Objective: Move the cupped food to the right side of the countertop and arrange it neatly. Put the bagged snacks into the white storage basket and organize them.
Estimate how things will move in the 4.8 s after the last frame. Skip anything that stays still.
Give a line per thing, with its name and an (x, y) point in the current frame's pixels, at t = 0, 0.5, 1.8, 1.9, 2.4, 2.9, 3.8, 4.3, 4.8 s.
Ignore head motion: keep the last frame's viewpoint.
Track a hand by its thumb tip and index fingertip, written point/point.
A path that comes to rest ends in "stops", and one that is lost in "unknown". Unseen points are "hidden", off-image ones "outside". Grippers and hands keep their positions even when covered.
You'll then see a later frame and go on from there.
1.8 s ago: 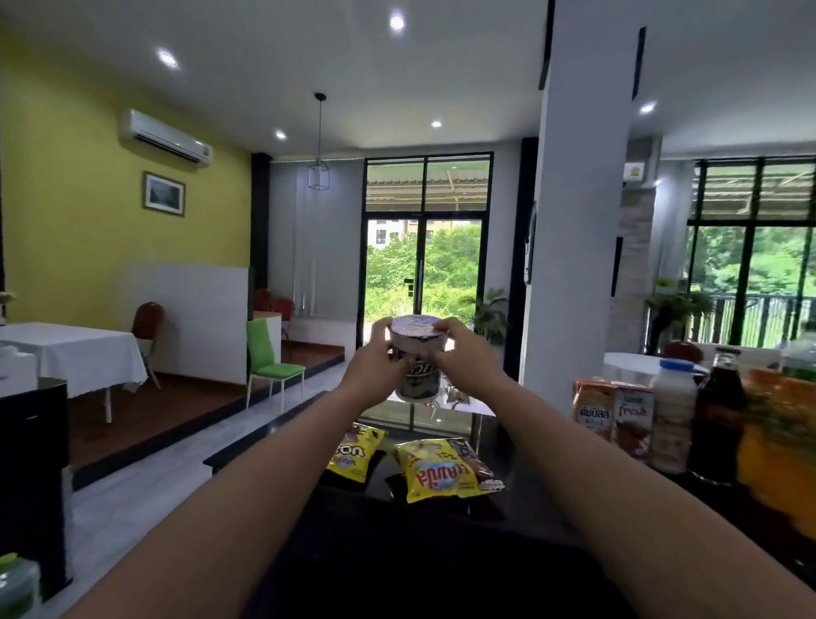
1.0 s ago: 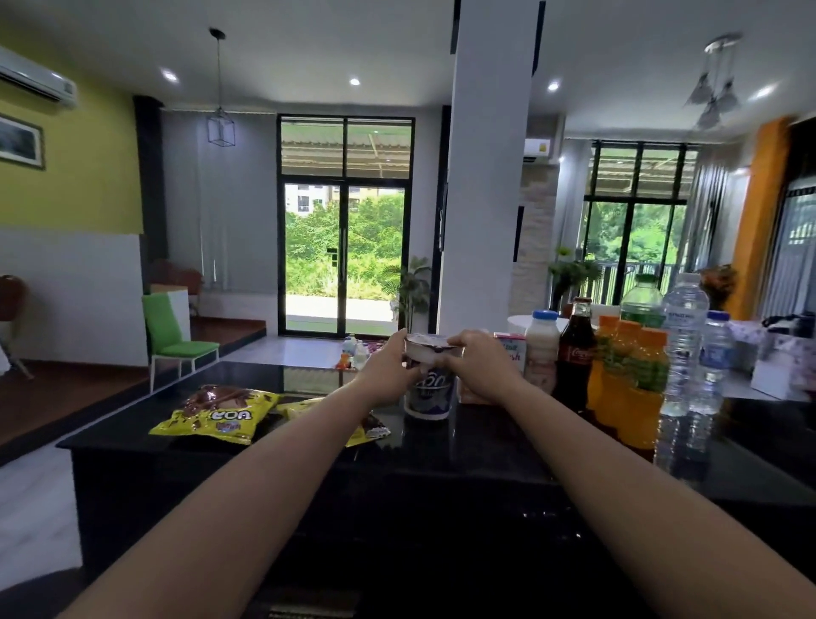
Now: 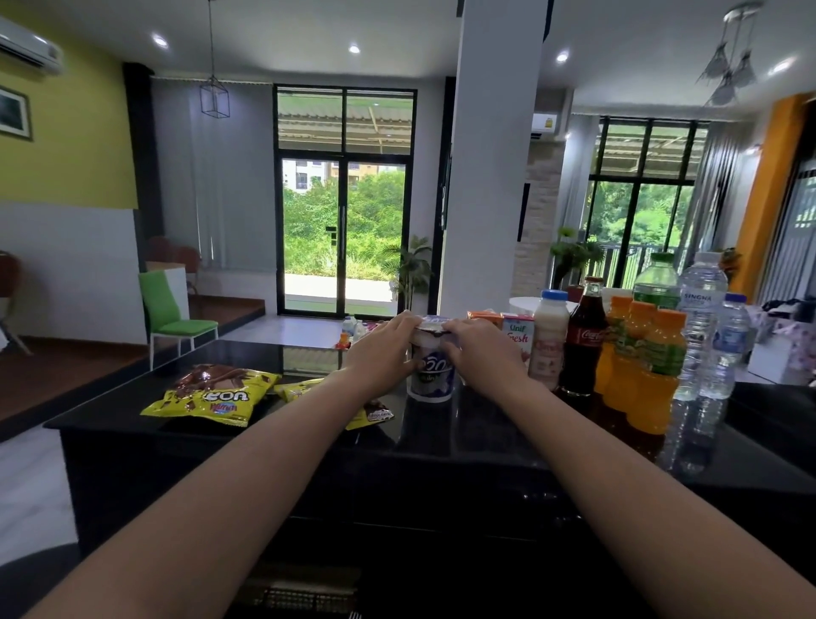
yellow snack bag with chocolate picture: (213, 393) (213, 393) (213, 393) (213, 393) (184, 416) (186, 451) outside outside outside
yellow snack bag with red and blue logo: (347, 408) (347, 408) (347, 408) (347, 408) (318, 401) (322, 419) (568, 524) outside outside
left hand: (425, 359)/(420, 318) (424, 354)/(420, 315) (344, 361)/(333, 321) (297, 366)/(291, 329) (245, 425)/(222, 385) (165, 463)/(204, 413) outside/(458, 582) outside outside
right hand: (443, 338)/(443, 320) (446, 332)/(446, 322) (392, 361)/(391, 328) (338, 393)/(347, 350) (287, 447)/(313, 390) (344, 463)/(322, 414) (643, 592)/(621, 537) outside outside

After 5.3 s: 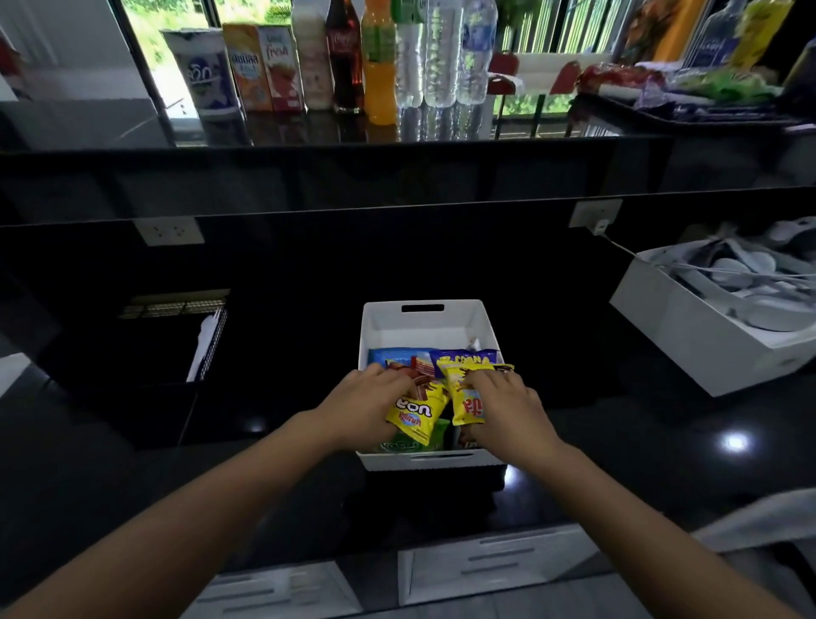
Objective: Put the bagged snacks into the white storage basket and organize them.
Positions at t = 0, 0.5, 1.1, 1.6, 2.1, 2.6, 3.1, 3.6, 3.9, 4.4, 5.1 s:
yellow snack bag with red and blue logo: (471, 391) (467, 373) (489, 369) stops
slim blue snack packet: (398, 356) (398, 356) (398, 356) (420, 354) (417, 347) (413, 341) (407, 329) (421, 311) (419, 308) (420, 303) (416, 298)
small white snack packet: hidden hidden (468, 340) (468, 345) (460, 341) (445, 335) (437, 331) (455, 308) (448, 312) (450, 310) (459, 299)
left hand: (393, 424)/(414, 392) (404, 406)/(416, 386) (403, 329)/(406, 318) (405, 357)/(402, 336) (402, 361)/(403, 336) (399, 356)/(401, 336) (399, 348)/(397, 330) (393, 328)/(404, 309) (389, 325)/(404, 306) (386, 325)/(401, 307) (387, 393)/(394, 384)
right hand: (467, 421)/(464, 378) (459, 374)/(463, 355) (476, 326)/(481, 316) (473, 355)/(482, 345) (451, 333)/(456, 335) (449, 342)/(449, 326) (437, 339)/(452, 344) (469, 313)/(455, 300) (465, 321)/(449, 302) (467, 324)/(452, 305) (438, 366)/(449, 368)

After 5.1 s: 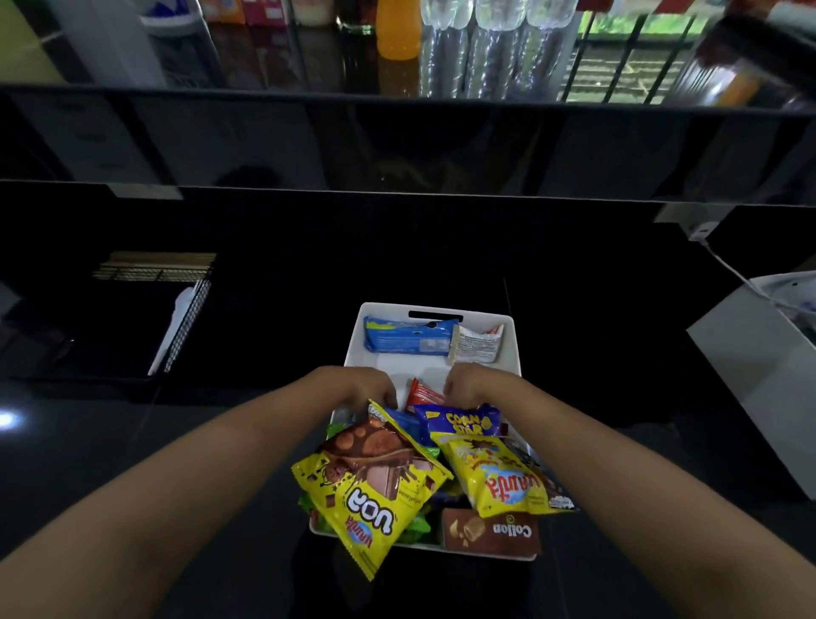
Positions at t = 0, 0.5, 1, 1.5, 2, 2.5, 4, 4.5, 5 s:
yellow snack bag with chocolate picture: (372, 481) (372, 481) (372, 481) (372, 481) (372, 481) (372, 481) (371, 470) (392, 462) (406, 394)
yellow snack bag with red and blue logo: (502, 476) (502, 476) (502, 476) (502, 476) (502, 476) (502, 476) (491, 487) (491, 510) (468, 428)
blue cookie packet with yellow lettering: (400, 422) (404, 411) (418, 370) (414, 363) (420, 363) (422, 361) (431, 386) stops
small red snack packet: (427, 394) (434, 385) (442, 345) (453, 365) (465, 364) (465, 363) (484, 400) stops
left hand: (374, 425)/(386, 408) (384, 407)/(390, 390) (384, 358)/(391, 343) (389, 367)/(397, 333) (395, 354)/(400, 327) (385, 359)/(398, 322) (401, 392)/(389, 396) (386, 482)/(402, 412) (397, 385)/(393, 353)
right hand: (443, 397)/(457, 397) (451, 396)/(459, 386) (470, 352)/(455, 330) (471, 365)/(451, 343) (480, 369)/(462, 340) (482, 366)/(464, 344) (453, 427)/(463, 432) (452, 507)/(447, 434) (472, 406)/(472, 390)

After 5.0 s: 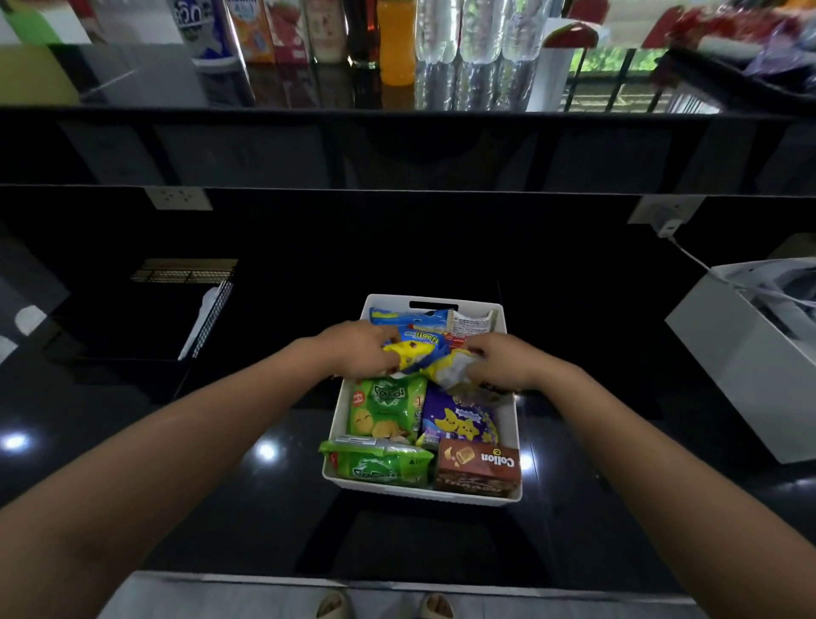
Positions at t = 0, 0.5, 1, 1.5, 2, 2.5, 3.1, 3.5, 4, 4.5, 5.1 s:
yellow snack bag with red and blue logo: (456, 373) (453, 365) (454, 364) (450, 371) (453, 382) (459, 351) (467, 333) stops
purple Corn Star bag: (456, 419) (456, 419) (456, 419) (456, 419) (456, 419) (456, 419) (464, 415) (503, 419) (467, 403) (454, 405) (461, 374)
green snack bag: (386, 407) (386, 407) (386, 407) (386, 407) (388, 407) (384, 388) (404, 396) (423, 391) (411, 379) (395, 405) (404, 384)
left hand: (398, 352)/(396, 329) (427, 337)/(406, 335) (399, 356)/(407, 332) (401, 353)/(406, 340) (398, 389)/(394, 357) (386, 354)/(373, 323) (380, 352)/(379, 354) (395, 378)/(389, 365) (389, 364)/(402, 345) (374, 385)/(388, 364) (382, 363)/(410, 337)
right hand: (464, 370)/(464, 359) (453, 364)/(454, 349) (463, 351)/(459, 336) (471, 363)/(464, 355) (455, 399)/(449, 367) (463, 358)/(467, 373) (446, 405)/(460, 380) (496, 359)/(493, 330) (479, 365)/(476, 359) (447, 407)/(446, 368) (436, 386)/(450, 341)

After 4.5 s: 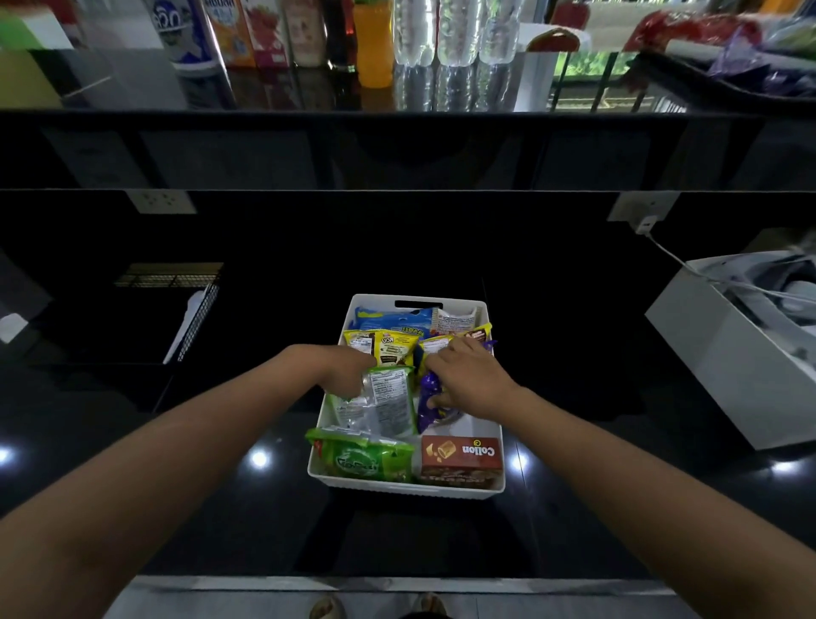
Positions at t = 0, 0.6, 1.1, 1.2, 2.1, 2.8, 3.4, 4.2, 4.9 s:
purple Corn Star bag: (436, 400) (442, 369) (440, 365) (440, 365) (432, 363) (437, 385) stops
green snack bag: (379, 402) (385, 378) (391, 365) (392, 364) (396, 376) (340, 412) stops
green snack bag: (362, 457) (362, 457) (362, 457) (362, 457) (362, 457) (367, 458) (355, 446) (375, 432) (388, 405)
brown Collon box: (460, 459) (460, 459) (460, 459) (460, 459) (460, 459) (445, 460) (447, 444) (448, 411) (452, 403)
left hand: (359, 383)/(372, 362) (367, 362)/(394, 335) (374, 388)/(389, 329) (383, 387)/(387, 329) (375, 366)/(386, 320) (384, 415)/(382, 382) (382, 409)/(373, 353) (372, 388)/(375, 406) (393, 386)/(370, 361)
right hand: (432, 403)/(430, 365) (420, 383)/(433, 338) (464, 364)/(448, 328) (464, 363)/(446, 329) (441, 372)/(438, 321) (445, 449)/(430, 407) (466, 435)/(440, 408) (464, 402)/(446, 378) (468, 391)/(448, 366)

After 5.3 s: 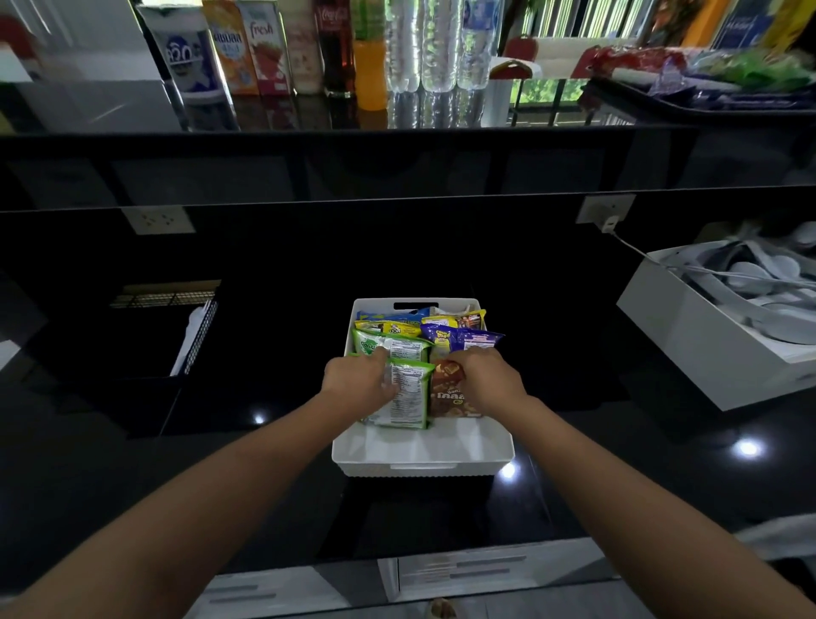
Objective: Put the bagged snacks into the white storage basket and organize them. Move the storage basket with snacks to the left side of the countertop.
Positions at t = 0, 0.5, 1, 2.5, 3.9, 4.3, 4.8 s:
green snack bag: (393, 347) (393, 347) (393, 347) (403, 369) (392, 380) stops
green snack bag: (399, 394) (369, 429) (391, 419) (389, 444) stops
brown Collon box: (453, 389) (451, 395) (460, 413) (468, 404) stops
white storage basket: (421, 388) (421, 388) (421, 388) (421, 388) (420, 385) (422, 388) (339, 418)
left hand: (397, 375)/(380, 345) (407, 397)/(389, 379) (388, 417)/(422, 365) (410, 378)/(383, 334) (361, 383)/(357, 386) (357, 381)/(373, 388) (235, 412)/(269, 410)
right hand: (471, 379)/(444, 350) (469, 388)/(450, 361) (474, 395)/(451, 372) (446, 358)/(445, 341) (504, 372)/(470, 383) (500, 367)/(467, 385) (429, 388)/(399, 407)

